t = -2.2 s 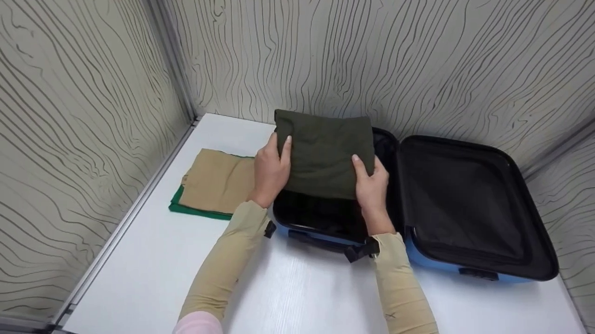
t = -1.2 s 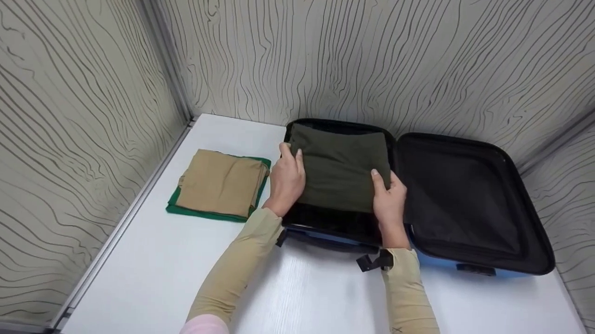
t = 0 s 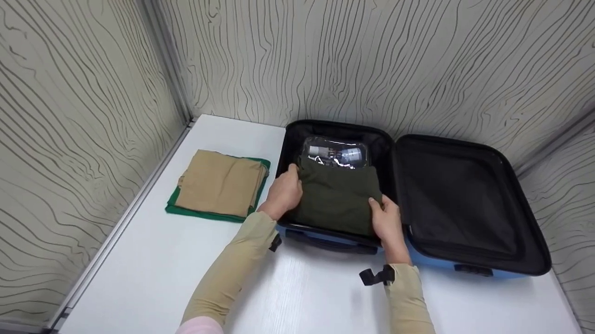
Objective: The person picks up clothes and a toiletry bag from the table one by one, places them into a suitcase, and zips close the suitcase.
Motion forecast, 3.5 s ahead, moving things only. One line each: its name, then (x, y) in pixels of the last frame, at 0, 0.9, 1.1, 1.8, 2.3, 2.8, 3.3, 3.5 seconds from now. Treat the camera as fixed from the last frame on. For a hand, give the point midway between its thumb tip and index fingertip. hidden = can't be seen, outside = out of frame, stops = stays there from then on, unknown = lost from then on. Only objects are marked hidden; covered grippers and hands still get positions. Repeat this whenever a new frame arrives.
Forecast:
folded dark olive garment: (337, 198) (335, 199) (333, 199) (333, 200) (331, 200) (324, 201) stops
left hand: (306, 182) (307, 207) (305, 214) (311, 203) (307, 187) (288, 172) (265, 168) (254, 166)
right hand: (377, 204) (377, 207) (375, 212) (370, 208) (372, 200) (362, 188) (343, 182) (334, 180)

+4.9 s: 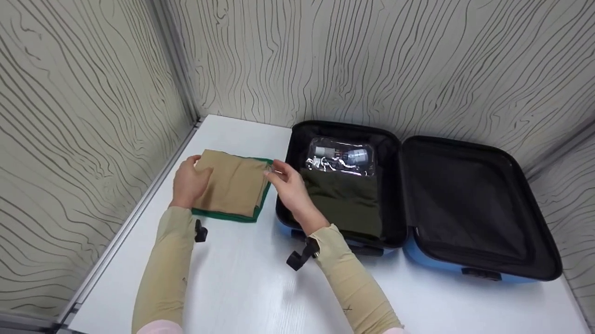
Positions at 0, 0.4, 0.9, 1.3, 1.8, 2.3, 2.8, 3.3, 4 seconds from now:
folded tan garment: (230, 183) (230, 183) (230, 182) (231, 183) (232, 184) (234, 184) (235, 179) (242, 169) (256, 155)
left hand: (211, 169) (205, 178) (206, 187) (205, 192) (206, 191) (222, 190) (226, 179) (237, 164) (245, 152)
right hand: (277, 174) (262, 192) (259, 205) (260, 207) (262, 208) (259, 208) (258, 207) (257, 203) (274, 172)

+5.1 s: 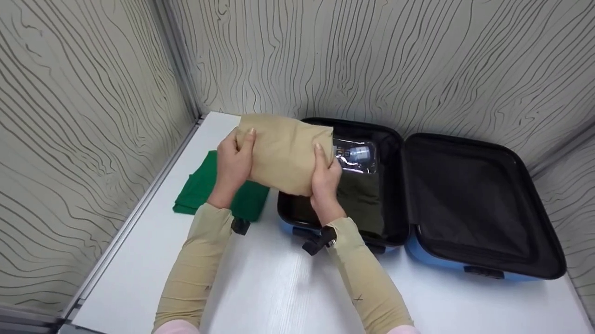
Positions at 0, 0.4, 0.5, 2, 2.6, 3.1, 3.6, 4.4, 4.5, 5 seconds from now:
folded tan garment: (284, 153) (297, 154) (301, 155) (343, 166) (349, 178) (347, 191) (345, 196) stops
left hand: (262, 142) (269, 143) (273, 145) (311, 155) (317, 168) (320, 182) (320, 190) (317, 197) (318, 196) (319, 191)
right hand: (324, 154) (338, 153) (343, 154) (388, 165) (390, 177) (386, 193) (389, 197) (385, 202) (385, 202) (388, 196)

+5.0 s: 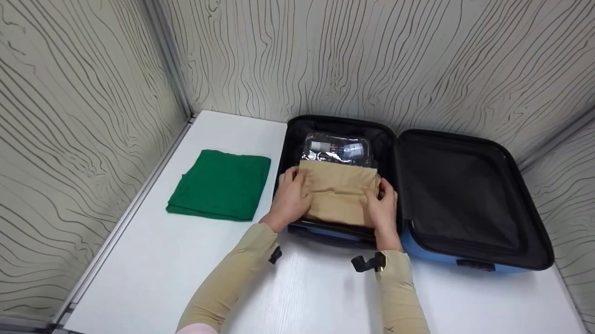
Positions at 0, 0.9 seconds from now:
left hand: (314, 188) (281, 161)
right hand: (382, 192) (372, 176)

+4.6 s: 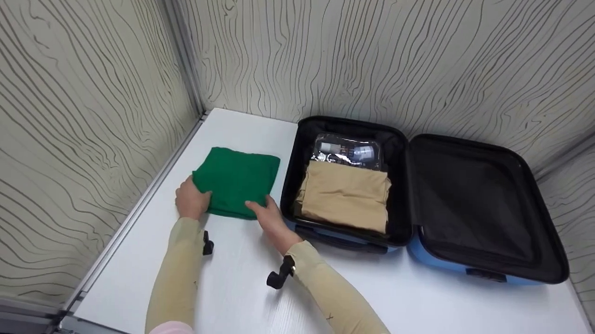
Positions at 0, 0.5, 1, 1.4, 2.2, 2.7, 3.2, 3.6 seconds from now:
folded bright green garment: (234, 182) (237, 192) (238, 199) (239, 200) (237, 184) (242, 174) (259, 168) (276, 167)
left hand: (210, 193) (210, 206) (221, 201) (221, 197) (214, 180) (222, 170) (235, 165) (249, 164)
right hand: (266, 205) (269, 208) (266, 214) (267, 214) (262, 200) (261, 188) (284, 177) (305, 171)

